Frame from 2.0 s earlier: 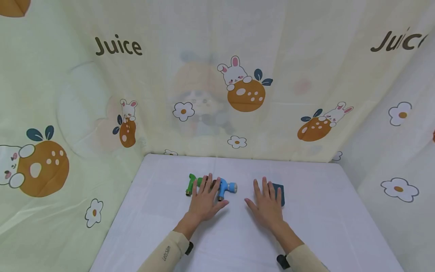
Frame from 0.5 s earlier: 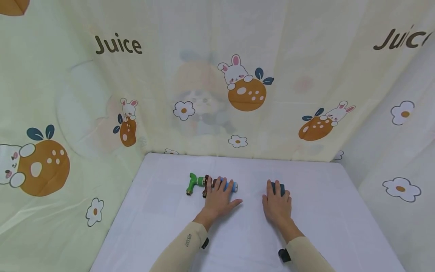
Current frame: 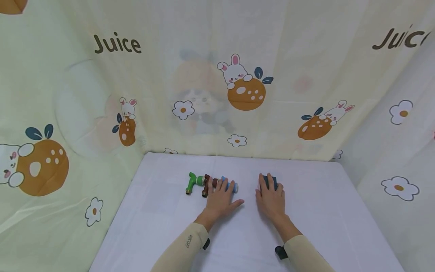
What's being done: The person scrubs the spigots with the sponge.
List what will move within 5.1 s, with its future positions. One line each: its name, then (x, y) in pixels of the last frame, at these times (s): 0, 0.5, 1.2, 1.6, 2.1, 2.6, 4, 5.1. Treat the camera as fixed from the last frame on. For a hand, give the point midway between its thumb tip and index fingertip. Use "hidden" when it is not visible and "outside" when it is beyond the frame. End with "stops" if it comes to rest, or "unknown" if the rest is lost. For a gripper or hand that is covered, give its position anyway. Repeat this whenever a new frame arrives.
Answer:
blue spigot: (228, 185) (232, 187) (233, 188) (229, 185) (228, 188) (228, 190) (229, 192) (230, 195)
pink and dark teal sponge: (270, 184) (261, 178) (254, 177) (248, 179) (240, 182) (234, 185) (235, 182) (238, 179)
left hand: (245, 188) (246, 190) (243, 187) (236, 178) (234, 176) (233, 176) (234, 179) (236, 182)
right hand: (265, 180) (256, 176) (251, 175) (248, 175) (245, 177) stops

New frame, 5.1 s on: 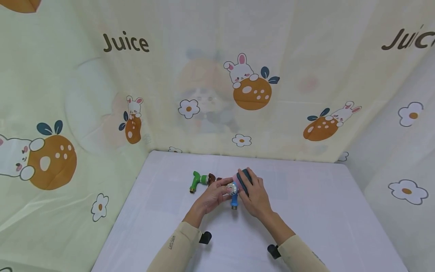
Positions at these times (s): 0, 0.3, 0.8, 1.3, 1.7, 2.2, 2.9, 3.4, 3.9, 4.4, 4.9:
blue spigot: (234, 194) (234, 194) (235, 194) (236, 194) (236, 194) (233, 187) (228, 174) (227, 177) (231, 182) (233, 183) (226, 175)
pink and dark teal sponge: (243, 179) (243, 179) (245, 180) (245, 180) (245, 180) (249, 179) (236, 184) (233, 180) (237, 180) (239, 186) (243, 191)
left hand: (240, 182) (240, 182) (240, 183) (241, 184) (241, 185) (237, 181) (235, 177) (234, 177) (237, 180) (240, 179) (229, 172)

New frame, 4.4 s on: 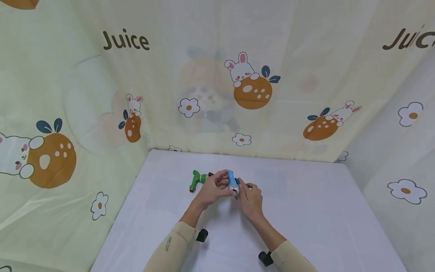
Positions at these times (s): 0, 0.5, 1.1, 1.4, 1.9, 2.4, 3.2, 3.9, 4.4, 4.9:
blue spigot: (232, 182) (226, 175) (220, 168) (220, 168) (217, 169) (225, 179) (223, 179) (223, 167) (224, 167) (220, 190)
pink and dark teal sponge: (239, 185) (243, 190) (230, 183) (229, 183) (231, 182) (236, 178) (238, 176) (228, 184) (231, 182) (227, 182)
left hand: (240, 178) (229, 171) (228, 168) (227, 166) (227, 165) (232, 166) (227, 168) (225, 171) (225, 166) (231, 169)
right hand: (246, 180) (252, 182) (236, 181) (233, 181) (234, 180) (241, 173) (241, 172) (231, 182) (235, 179) (230, 180)

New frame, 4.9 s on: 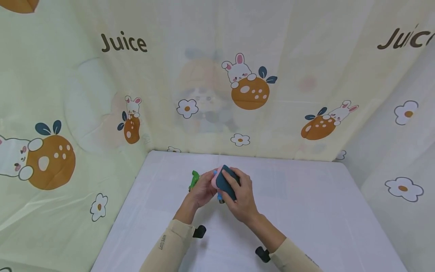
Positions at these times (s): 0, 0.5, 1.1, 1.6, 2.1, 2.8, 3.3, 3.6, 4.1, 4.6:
blue spigot: (219, 190) (220, 190) (221, 188) (224, 187) (225, 188) (225, 181) (222, 169) (224, 170) (223, 174) (226, 179)
pink and dark teal sponge: (225, 182) (230, 179) (232, 178) (235, 175) (236, 175) (238, 175) (229, 182) (231, 182) (232, 177) (238, 178)
left hand: (230, 169) (230, 169) (229, 170) (232, 173) (233, 175) (231, 174) (231, 174) (234, 176) stops
right hand: (229, 179) (233, 177) (234, 176) (238, 172) (241, 170) (245, 172) (236, 180) (238, 180) (239, 175) (245, 175)

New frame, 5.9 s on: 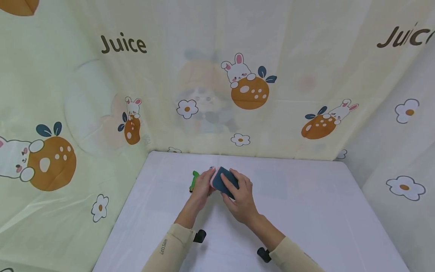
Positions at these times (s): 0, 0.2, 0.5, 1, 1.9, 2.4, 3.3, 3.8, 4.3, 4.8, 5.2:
blue spigot: hidden hidden hidden hidden (226, 181) (209, 171) (213, 169) (219, 177) (226, 186) (221, 179) (210, 173)
pink and dark teal sponge: (224, 182) (223, 182) (223, 182) (230, 179) (239, 173) (226, 181) (225, 179) (228, 178) (230, 175) (240, 173) (227, 181)
left hand: (224, 169) (226, 170) (225, 174) (228, 176) (233, 179) (220, 169) (220, 167) (226, 170) (231, 174) (223, 169) (217, 169)
right hand: (230, 182) (228, 184) (230, 184) (236, 180) (242, 172) (232, 179) (231, 176) (234, 173) (238, 170) (247, 169) (231, 181)

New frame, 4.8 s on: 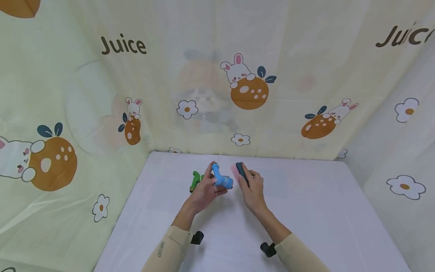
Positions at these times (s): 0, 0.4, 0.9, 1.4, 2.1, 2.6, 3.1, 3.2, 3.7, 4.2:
blue spigot: (221, 179) (210, 173) (210, 173) (211, 174) (216, 177) (220, 175) (225, 179) (225, 179) (212, 174) (216, 180)
pink and dark teal sponge: (240, 173) (227, 181) (226, 182) (227, 177) (234, 173) (234, 172) (238, 170) (238, 170) (235, 174) (229, 179)
left hand: (223, 168) (217, 169) (217, 168) (220, 167) (224, 169) (227, 176) (231, 180) (230, 180) (220, 170) (224, 169)
right hand: (247, 169) (231, 181) (229, 183) (233, 177) (239, 170) (239, 169) (244, 166) (244, 166) (238, 173) (231, 179)

